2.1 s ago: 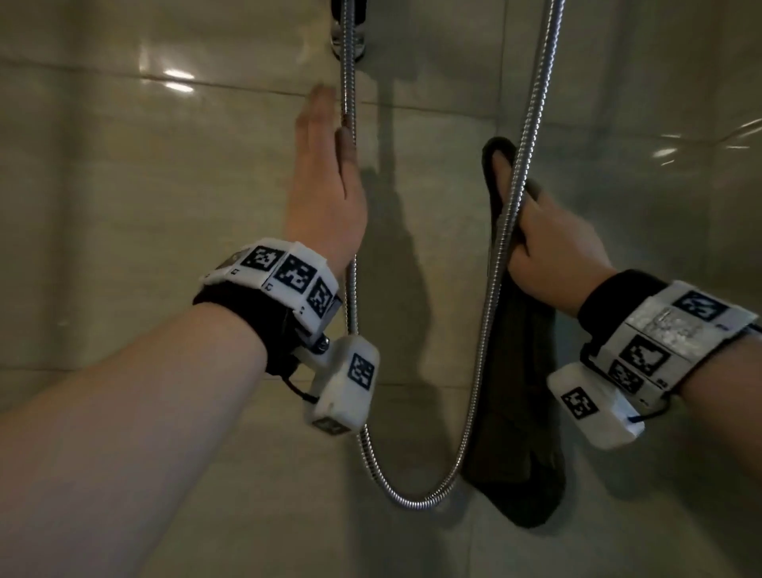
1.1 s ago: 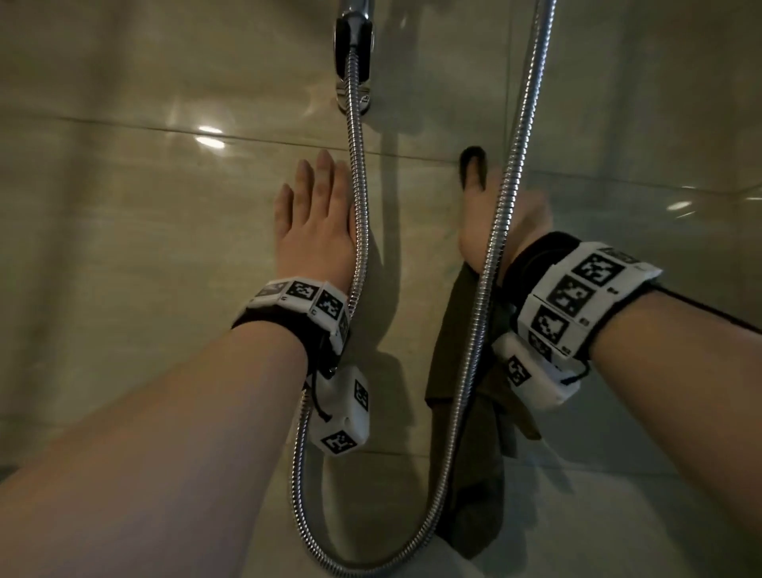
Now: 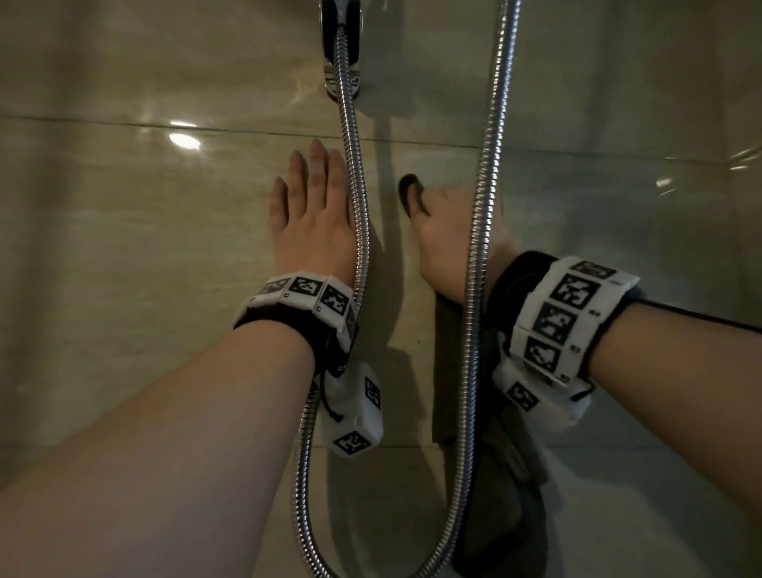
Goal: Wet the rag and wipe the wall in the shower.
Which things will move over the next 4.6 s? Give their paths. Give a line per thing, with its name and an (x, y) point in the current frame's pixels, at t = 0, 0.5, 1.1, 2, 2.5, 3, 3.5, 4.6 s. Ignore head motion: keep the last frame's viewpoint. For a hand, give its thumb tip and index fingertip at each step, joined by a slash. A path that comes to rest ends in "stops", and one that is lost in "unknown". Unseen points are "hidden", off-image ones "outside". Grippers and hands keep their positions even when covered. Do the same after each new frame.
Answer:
dark olive rag: (482, 405) (492, 400) (481, 404) (492, 413) (497, 422) (434, 386) (494, 419) (500, 485)
left hand: (346, 196)/(330, 141) (345, 199)/(331, 143) (343, 200)/(331, 145) (343, 200)/(331, 145) (340, 199)/(330, 144) (346, 199)/(331, 145) (338, 200)/(330, 145) (338, 230)/(338, 172)
right hand: (423, 229)/(413, 184) (463, 226)/(452, 189) (468, 226)/(474, 232) (476, 237)/(494, 257) (467, 251)/(474, 252) (421, 222)/(411, 187) (489, 241)/(489, 239) (460, 305)/(461, 276)

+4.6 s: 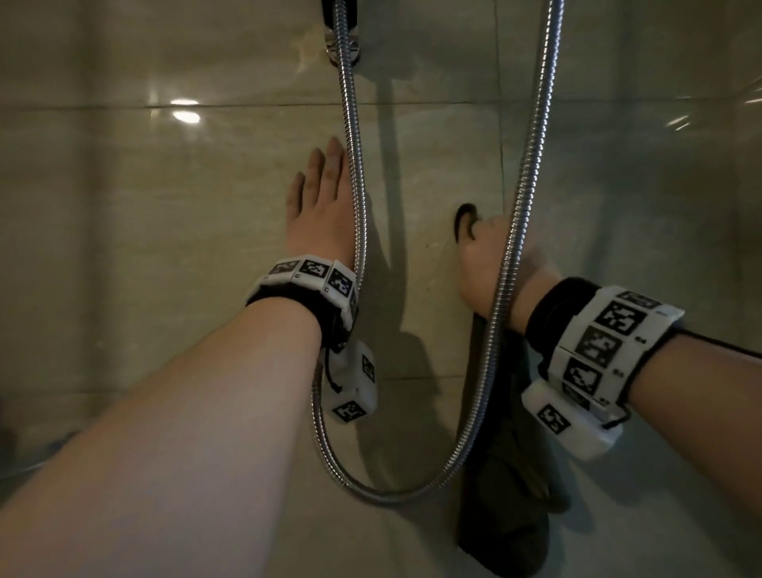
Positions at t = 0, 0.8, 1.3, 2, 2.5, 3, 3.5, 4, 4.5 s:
dark olive rag: (502, 405) (630, 557) outside outside outside (449, 539) (445, 427) (424, 432) (440, 374)
left hand: (348, 194)/(344, 139) (284, 263)/(303, 226) (506, 282)/(519, 328) (538, 314)/(555, 364) (614, 344)/(631, 341) (407, 276)/(421, 300) (438, 293)/(438, 293) (430, 275)/(417, 267) (444, 237)/(431, 222)
right hand: (463, 255)/(464, 229) (553, 291)/(521, 298) (524, 329)/(528, 298) (611, 356)/(593, 371) (652, 361)/(566, 353) (616, 420)/(611, 372) (575, 393)/(649, 365) (571, 385)/(643, 366) (571, 385)/(647, 364)

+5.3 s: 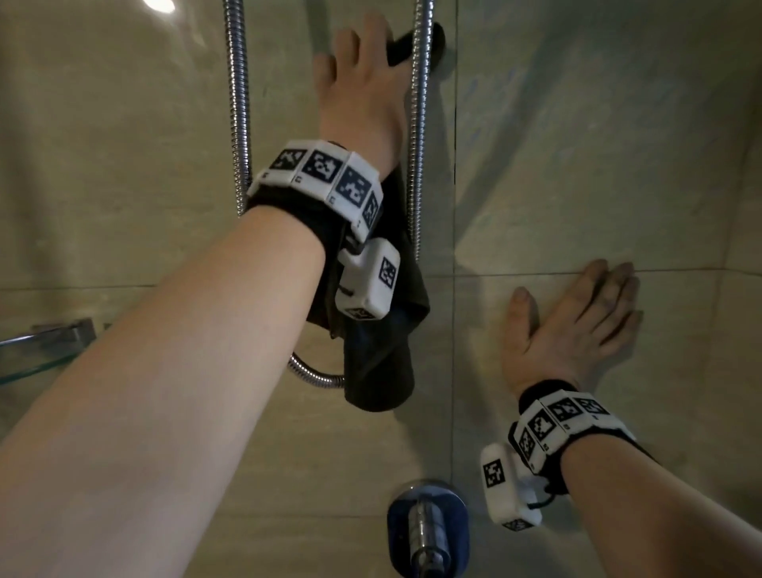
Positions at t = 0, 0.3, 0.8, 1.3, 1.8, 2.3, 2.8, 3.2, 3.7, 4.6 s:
dark olive rag: (391, 238) (370, 318) (393, 292) (344, 355) (386, 232) (291, 397) (383, 305) (342, 384) (372, 264) (557, 336)
left hand: (403, 90)/(409, 63) (396, 193)/(440, 173) (402, 160)/(447, 135) (402, 233)/(440, 224) (350, 87)/(390, 38) (384, 273)/(424, 269) (390, 175)/(425, 145) (412, 250)/(452, 233) (326, 76)/outside (535, 208)/(533, 131)
right hand: (525, 290)/(608, 267) (527, 292)/(608, 268) (527, 294)/(607, 267) (527, 294)/(606, 269) (527, 295)/(606, 268) (527, 294)/(603, 268) (527, 294)/(603, 268) (528, 299)/(597, 268) (545, 312)/(597, 264) (634, 311)/(711, 277)

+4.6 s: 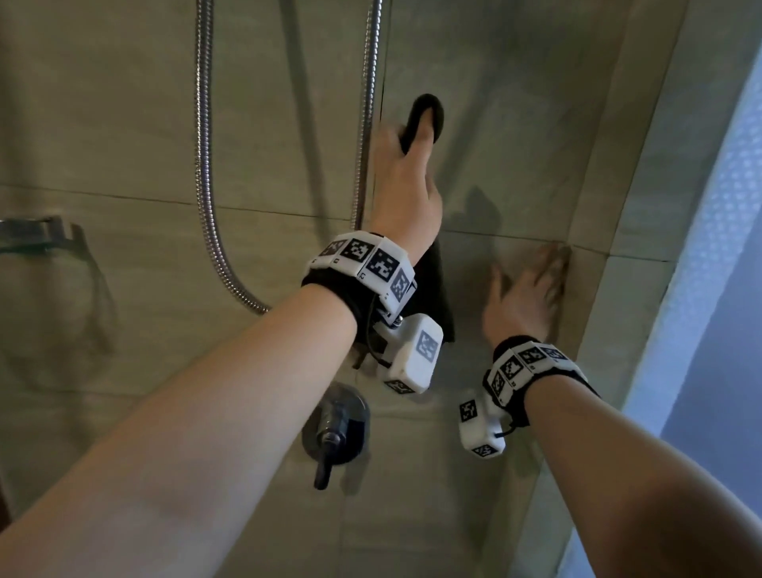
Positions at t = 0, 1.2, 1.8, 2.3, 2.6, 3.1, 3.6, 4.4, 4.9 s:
dark olive rag: (426, 268) (372, 336) (372, 340) (373, 314) (394, 323) (434, 342) (428, 327) (439, 316) (460, 327)
left hand: (418, 173)/(423, 116) (392, 256)/(403, 209) (396, 265)/(399, 232) (388, 238)/(395, 189) (372, 238)/(377, 193) (432, 263)/(436, 246) (425, 245)/(426, 209) (461, 253)/(461, 231) (474, 251)/(484, 233)

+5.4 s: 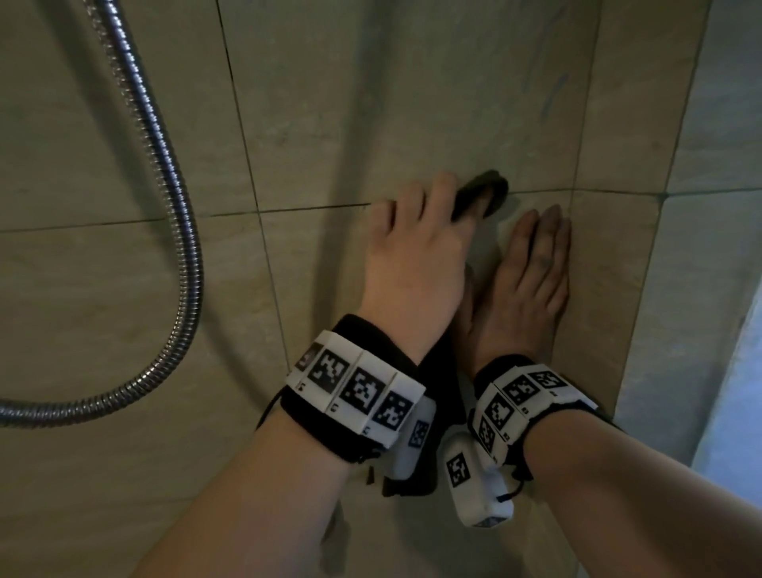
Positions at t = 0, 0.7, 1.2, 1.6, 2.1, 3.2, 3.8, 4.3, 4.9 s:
dark olive rag: (438, 364) (429, 313) (426, 309) (424, 355) (448, 335) (445, 350) (465, 335) (414, 357) (400, 347)
left hand: (450, 248)/(468, 202) (420, 170)/(437, 142) (426, 174)/(454, 139) (447, 222)/(466, 182) (448, 145)/(437, 217) (396, 203)/(435, 191) (425, 203)/(462, 200) (406, 189)/(420, 189) (330, 181)/(406, 172)
right hand: (466, 258)/(540, 216) (470, 258)/(539, 217) (470, 260)/(538, 218) (469, 254)/(532, 218) (493, 196)/(469, 224) (490, 176)/(475, 181) (462, 185)/(454, 145) (464, 203)/(449, 182) (431, 213)/(443, 212)

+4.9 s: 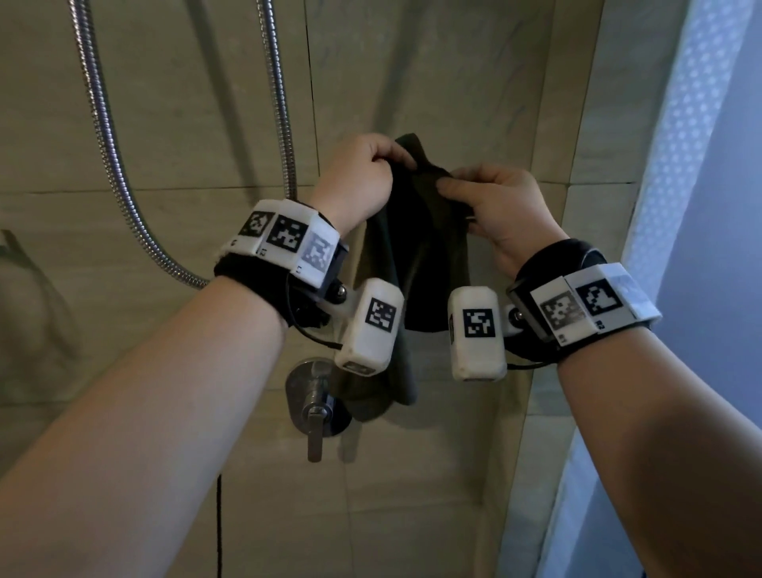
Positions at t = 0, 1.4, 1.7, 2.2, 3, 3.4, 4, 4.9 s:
dark olive rag: (411, 268) (409, 267) (418, 269) (416, 275) (434, 264) (439, 252) (459, 281) (369, 273)
left hand: (376, 167)/(420, 164) (410, 194)/(418, 164) (442, 185)/(449, 179) (429, 185)/(440, 188) (465, 171)/(469, 178) (445, 161)/(449, 158) (494, 199)/(491, 190) (342, 203)/(344, 191)
right hand: (433, 189)/(440, 187) (470, 244)/(501, 214) (470, 244)/(504, 214) (470, 245)/(503, 215) (479, 242)/(502, 214) (477, 241)/(503, 214) (461, 249)/(502, 212) (469, 247)/(502, 215)

